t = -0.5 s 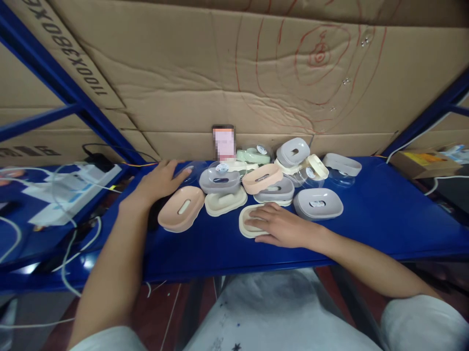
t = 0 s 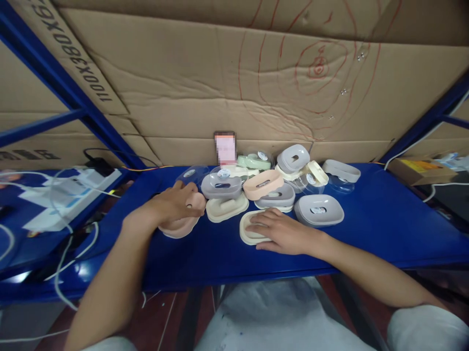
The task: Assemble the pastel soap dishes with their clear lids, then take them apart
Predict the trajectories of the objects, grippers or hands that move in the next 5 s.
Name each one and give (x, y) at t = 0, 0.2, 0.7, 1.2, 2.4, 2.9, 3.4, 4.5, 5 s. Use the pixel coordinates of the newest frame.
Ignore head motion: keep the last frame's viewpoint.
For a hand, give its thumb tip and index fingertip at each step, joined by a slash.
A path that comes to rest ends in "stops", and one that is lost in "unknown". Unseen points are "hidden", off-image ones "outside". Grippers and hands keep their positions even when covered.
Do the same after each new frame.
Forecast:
pink soap dish: (183, 214) (180, 208) (173, 169) (185, 167) (179, 171) stops
cream soap dish base: hidden hidden (183, 216) (183, 216) hidden (266, 259) hidden hidden hidden
cream soap dish base: (256, 226) (256, 227) (255, 227) (267, 178) stops
gray soap dish: (319, 210) (319, 210) (319, 210) (319, 210) (323, 205) (282, 234) (265, 248) (262, 254) (262, 254)
clear lid: hidden hidden hidden hidden (318, 222) (318, 222) (312, 221) (264, 247) (264, 248)
left hand: (201, 211)/(192, 198) (200, 205)/(188, 205) (178, 171)/(173, 167) (185, 171)/(181, 164) unknown
right hand: (256, 249)/(246, 232) (256, 250)/(247, 232) (255, 249)/(247, 235) (275, 200)/(259, 193) (333, 224)/(327, 213) (295, 255)/(282, 247) (302, 247)/(293, 225) (271, 271)/(258, 247) (273, 278)/(258, 257)

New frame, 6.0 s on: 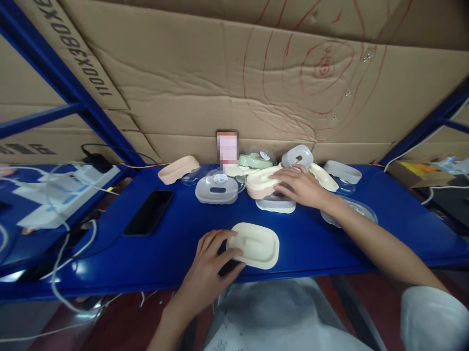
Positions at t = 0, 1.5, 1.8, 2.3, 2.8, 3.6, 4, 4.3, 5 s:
cream soap dish base: (265, 178) (272, 229) (274, 229) (272, 252) hidden hidden hidden hidden hidden
cream soap dish base: (253, 245) (203, 229) stops
gray soap dish: (353, 216) (353, 216) (353, 216) (353, 216) (353, 216) (353, 216) (353, 216) (353, 216) (363, 217)
gray soap dish: (217, 190) (220, 184) (225, 189) (269, 228) (266, 234) (266, 235) (267, 236) (265, 236) (273, 238)
clear lid: (220, 178) (220, 178) (220, 178) (220, 178) (220, 178) (232, 202) (266, 227) (264, 230) (272, 232)
left hand: (238, 259)/(242, 257) (210, 199)/(211, 192) (212, 196)/(213, 193) (253, 251)/(261, 243) (215, 238)/(213, 219) (227, 212)/(225, 202) (259, 251)/(265, 235) (257, 254)/(264, 243) (260, 256)/(267, 236)
right hand: (277, 186)/(271, 177) (275, 252)/(259, 242) (280, 254)/(261, 248) (285, 254)/(275, 233) (285, 252)/(273, 241) (282, 255)/(275, 226) (282, 254)/(272, 229) (281, 257)/(270, 235) (356, 224)/(355, 205)

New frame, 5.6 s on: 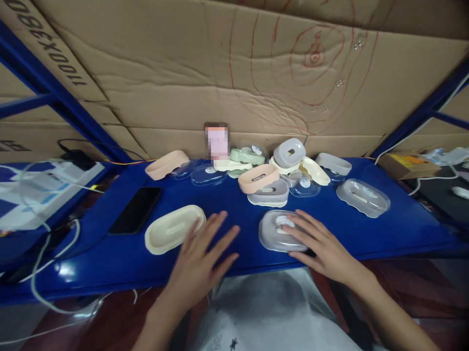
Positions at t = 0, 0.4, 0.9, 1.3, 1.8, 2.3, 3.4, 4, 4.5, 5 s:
cream soap dish base: (175, 228) (206, 229) (252, 229) (254, 247) hidden hidden hidden hidden hidden hidden
gray soap dish: (284, 232) (343, 211) (347, 212) stops
clear lid: (284, 226) (344, 207) (348, 207) stops
pink soap dish: (259, 177) (259, 177) (254, 175) (259, 225) (253, 225) (239, 221) (246, 236) (250, 239) (281, 231) hidden
clear lid: hidden hidden hidden (244, 187) (244, 187) (248, 191) (250, 230) (253, 234) (286, 226) hidden
left hand: (227, 247)/(235, 226) (201, 252)/(207, 239) (244, 249)/(250, 242) (243, 250)/(244, 236) (247, 252)/(255, 232) (238, 236)/(221, 203) (242, 257)/(241, 219) (246, 262)/(246, 221) (246, 262)/(245, 221) (245, 251)/(253, 233)
right hand: (293, 253)/(281, 229) (348, 220)/(344, 197) (263, 183)/(261, 176) (272, 244)/(263, 233) (267, 219)/(250, 208) (257, 202)/(247, 193) (264, 252)/(248, 242) (263, 261)/(249, 245) (297, 249)/(296, 227) unknown

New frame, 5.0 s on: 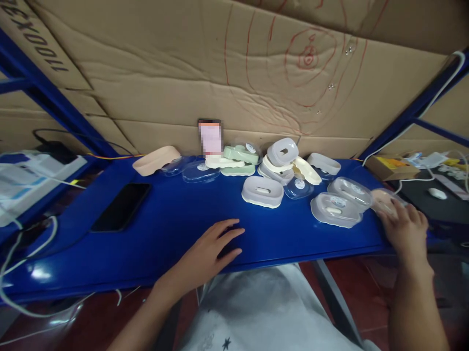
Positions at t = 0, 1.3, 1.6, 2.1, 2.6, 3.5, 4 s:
gray soap dish: (262, 190) (255, 184) (242, 200) (245, 205) (245, 208) (243, 208) (241, 211)
cream soap dish base: (262, 203) (241, 208) (241, 217) (247, 219) hidden hidden hidden
clear lid: (299, 187) (299, 187) (299, 187) (295, 186) (246, 203) (243, 203) (242, 206)
left hand: (236, 250)/(245, 232) (234, 221)/(232, 218) (235, 217)/(241, 205) (233, 224)/(242, 215) (245, 226)/(247, 187) (240, 227)/(247, 192) (237, 230)/(248, 191)

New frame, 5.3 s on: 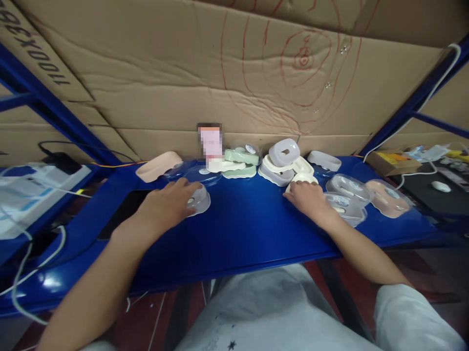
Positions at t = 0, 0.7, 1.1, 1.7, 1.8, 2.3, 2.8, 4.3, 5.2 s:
gray soap dish: (191, 201) (171, 203) stops
clear lid: (191, 196) (167, 197) stops
cream soap dish base: (303, 181) (245, 217) (246, 218) (248, 219) (247, 220) (248, 225) hidden hidden hidden
gray soap dish: (276, 173) (275, 173) (249, 197) (243, 203) (242, 203) (244, 208) (242, 209) (248, 219) (155, 240)
clear lid: (245, 149) (245, 149) (245, 149) (245, 149) (245, 149) (245, 149) (246, 155) (248, 213) (153, 233)
left hand: (190, 205)/(199, 190) (243, 229)/(253, 212) (241, 225)/(254, 190) (239, 218)/(244, 190) (237, 220)/(243, 190) (239, 225)/(246, 201) (234, 227)/(236, 189) (241, 237)/(251, 195) (211, 247)/(223, 217)
right hand: (286, 194)/(293, 192) (280, 182)/(281, 177) (265, 207)/(258, 203) (254, 215)/(246, 207) (251, 219)/(245, 208) (250, 189)/(242, 177) (240, 180)/(237, 149) (248, 241)/(241, 209) (245, 179)/(242, 161)

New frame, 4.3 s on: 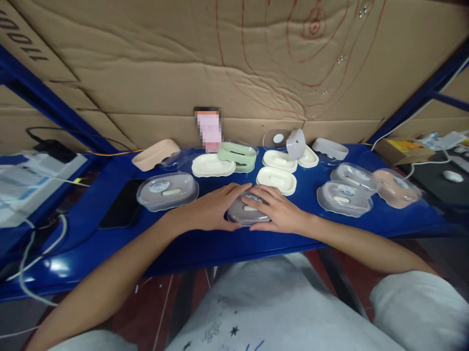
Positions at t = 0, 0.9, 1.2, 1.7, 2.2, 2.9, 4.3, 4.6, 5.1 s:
gray soap dish: (249, 209) (154, 229) stops
clear lid: (249, 203) (151, 222) stops
cream soap dish base: (276, 180) (276, 180) (260, 195) (266, 214) (267, 216) hidden hidden hidden hidden
green soap dish: (237, 153) (237, 153) (242, 155) (263, 162) (260, 197) (264, 204) (249, 195) (156, 177) (160, 183)
clear lid: hidden hidden hidden hidden (263, 156) (270, 156) (248, 188) (153, 171) (156, 176)
green soap dish: (243, 166) (243, 166) (243, 166) (243, 166) (243, 166) (243, 166) (243, 166) (243, 166) (254, 176)
cream soap dish base: (213, 166) (213, 166) (213, 166) (213, 166) (213, 166) (213, 166) (213, 166) (213, 166) (217, 186)
left hand: (242, 226)/(252, 184) (212, 236)/(223, 206) (257, 216)/(257, 206) (261, 231)/(259, 226) (258, 217)/(260, 210) (258, 223)/(263, 213) (244, 212)/(251, 191) (159, 187)/(157, 163) (224, 216)/(234, 205)
right hand: (250, 230)/(242, 199) (246, 168)/(243, 148) (252, 164)/(250, 163) (270, 170)/(269, 170) (268, 212)/(257, 206) (276, 166)/(273, 166) (272, 169)/(268, 167) (246, 210)/(233, 195) (253, 191)/(250, 176)

